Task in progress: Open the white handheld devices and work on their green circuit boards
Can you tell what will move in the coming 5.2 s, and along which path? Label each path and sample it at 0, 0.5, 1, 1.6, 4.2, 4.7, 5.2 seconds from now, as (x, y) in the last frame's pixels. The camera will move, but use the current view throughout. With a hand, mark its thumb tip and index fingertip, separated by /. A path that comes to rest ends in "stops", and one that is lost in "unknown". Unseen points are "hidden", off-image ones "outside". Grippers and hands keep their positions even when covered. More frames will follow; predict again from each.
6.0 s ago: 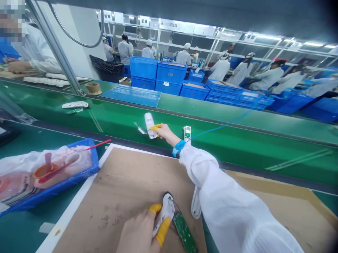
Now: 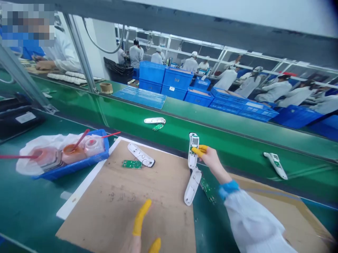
white handheld device with green circuit board: (193, 150) (198, 141) (205, 151) (229, 187) stops
white handheld device with green circuit board: (192, 186) (192, 186) (192, 186) (191, 190) (166, 230) (171, 238) (161, 240)
white handheld device with green circuit board: (155, 121) (155, 121) (167, 121) (163, 155) stops
right hand: (192, 146)/(192, 148) (190, 128)/(194, 123) (173, 128)/(172, 123) (203, 158)/(199, 152) (178, 249)/(174, 217) outside/(173, 248) unknown

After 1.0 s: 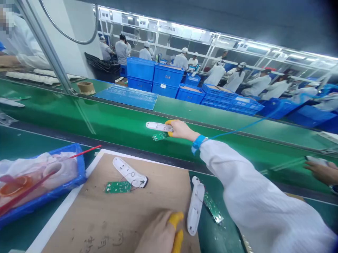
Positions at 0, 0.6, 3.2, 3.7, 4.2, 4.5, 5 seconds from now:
white handheld device with green circuit board: (195, 205) (194, 215) outside outside outside outside outside
white handheld device with green circuit board: (159, 126) (157, 169) stops
left hand: (175, 233)/(180, 216) (202, 204)/(200, 205) outside outside outside outside outside
right hand: (166, 133)/(165, 127) (207, 177)/(200, 166) outside outside unknown

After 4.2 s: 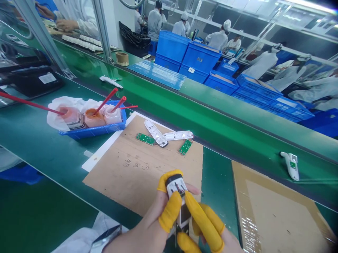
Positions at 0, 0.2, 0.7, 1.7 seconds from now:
white handheld device with green circuit board: (180, 204) (179, 214) (180, 222) (176, 199)
left hand: (175, 192)/(195, 194) (177, 179)/(199, 192) (180, 177)/(194, 187) (183, 191)/(188, 190)

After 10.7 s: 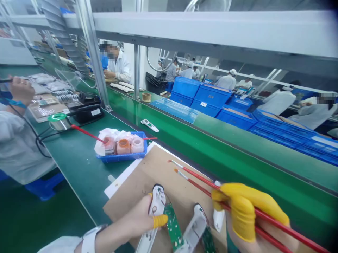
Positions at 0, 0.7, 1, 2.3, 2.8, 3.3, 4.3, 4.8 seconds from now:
white handheld device with green circuit board: (153, 219) hidden hidden outside (179, 232) (174, 237) (183, 247) outside
pair of red brushes: (232, 204) (134, 153) stops
right hand: (223, 199)/(217, 192) (125, 148)/(126, 150) (142, 165)/(139, 152) outside/(185, 244) unknown

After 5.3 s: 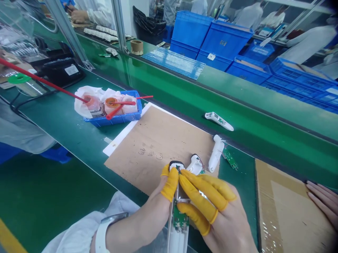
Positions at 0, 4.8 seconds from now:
white handheld device with green circuit board: (178, 205) (230, 113)

